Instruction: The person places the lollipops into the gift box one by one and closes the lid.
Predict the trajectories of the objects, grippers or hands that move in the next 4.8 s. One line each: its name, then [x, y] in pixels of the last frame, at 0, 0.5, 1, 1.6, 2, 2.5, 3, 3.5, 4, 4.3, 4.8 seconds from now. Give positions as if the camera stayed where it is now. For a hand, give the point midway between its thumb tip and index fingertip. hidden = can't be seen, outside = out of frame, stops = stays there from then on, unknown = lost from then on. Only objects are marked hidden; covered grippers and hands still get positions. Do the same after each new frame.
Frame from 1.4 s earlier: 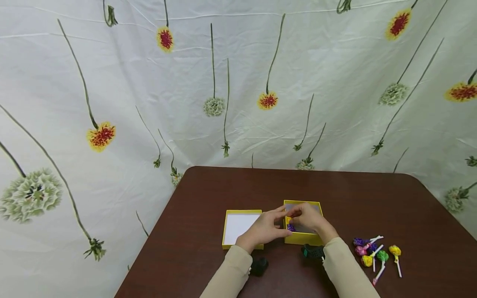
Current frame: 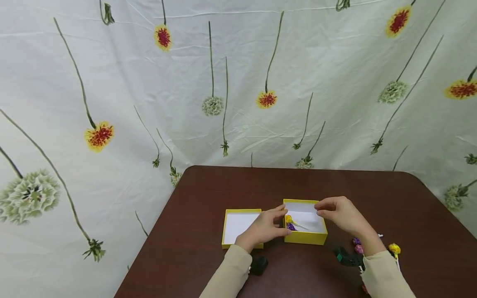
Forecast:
red lollipop: hidden [369, 288] [369, 288] [369, 288] [369, 289] [365, 288] [364, 288] [364, 288] [361, 283] [352, 266] [336, 236]
right hand: [305, 210] [325, 230] [350, 262] [359, 279] [363, 283] [361, 283] [352, 281] [350, 286] [349, 283] [340, 266] [326, 233]

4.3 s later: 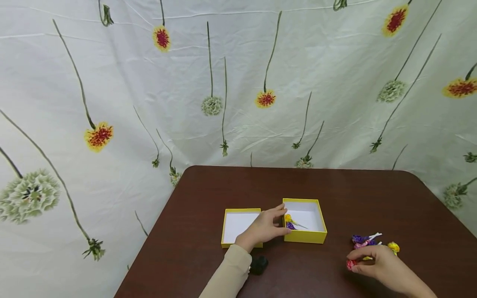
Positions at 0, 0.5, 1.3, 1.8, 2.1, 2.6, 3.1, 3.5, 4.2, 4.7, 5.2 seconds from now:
red lollipop: [351, 265] [335, 234] [307, 207] [295, 206] [293, 206] [290, 208] stops
right hand: [339, 265] [325, 232] [296, 205] [286, 205] [283, 205] [280, 206] [277, 207] [276, 208] [279, 208] [295, 201] [334, 221]

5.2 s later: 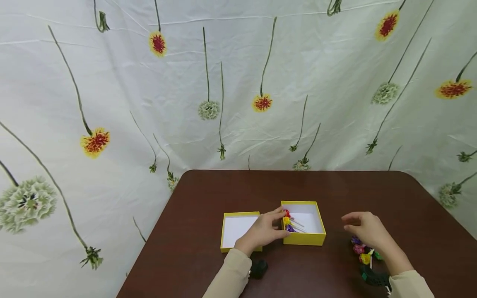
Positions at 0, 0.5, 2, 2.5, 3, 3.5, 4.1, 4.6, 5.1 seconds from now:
purple lollipop: [356, 241] [356, 240] [334, 219] [314, 216] [294, 218] [290, 222] [289, 224] stops
right hand: [332, 223] [343, 236] [321, 218] [299, 215] [282, 219] [277, 226] [277, 227] [298, 215] [329, 233]

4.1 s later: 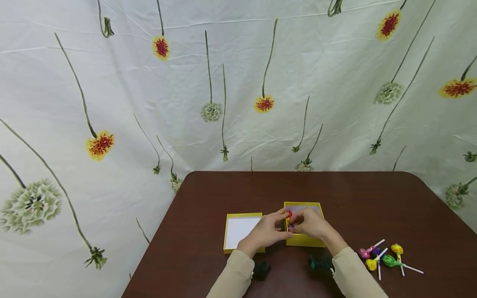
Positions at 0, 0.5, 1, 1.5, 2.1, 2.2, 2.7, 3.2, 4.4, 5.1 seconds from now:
pink lollipop: [364, 253] [364, 253] [364, 253] [364, 253] [358, 239] [352, 230] [312, 214] [292, 216] [294, 221] [304, 230]
right hand: [280, 228] [301, 216] [333, 234] [349, 249] [342, 236] [337, 228] [300, 211] [281, 214] [281, 218] [317, 217]

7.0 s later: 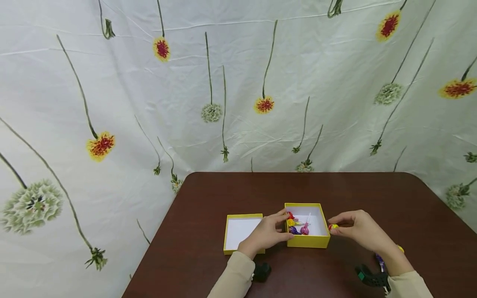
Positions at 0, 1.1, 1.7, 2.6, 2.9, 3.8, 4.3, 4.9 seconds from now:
yellow lollipop: [333, 227] [293, 220] stops
right hand: [318, 227] [279, 219] [279, 221] [301, 213] [321, 222] [374, 232] [385, 247] [383, 245]

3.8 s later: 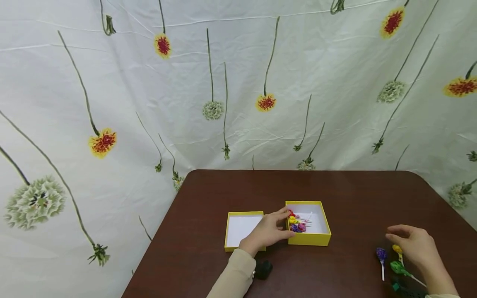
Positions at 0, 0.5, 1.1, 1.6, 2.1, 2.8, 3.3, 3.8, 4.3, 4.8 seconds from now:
yellow lollipop: [397, 249] [398, 249] [396, 245] [393, 234] [374, 214] [318, 201] [298, 210] [291, 210] [291, 210] [292, 214]
right hand: [375, 231] [385, 245] [383, 243] [383, 227] [362, 210] [307, 200] [288, 208] [281, 209] [281, 211] [290, 207]

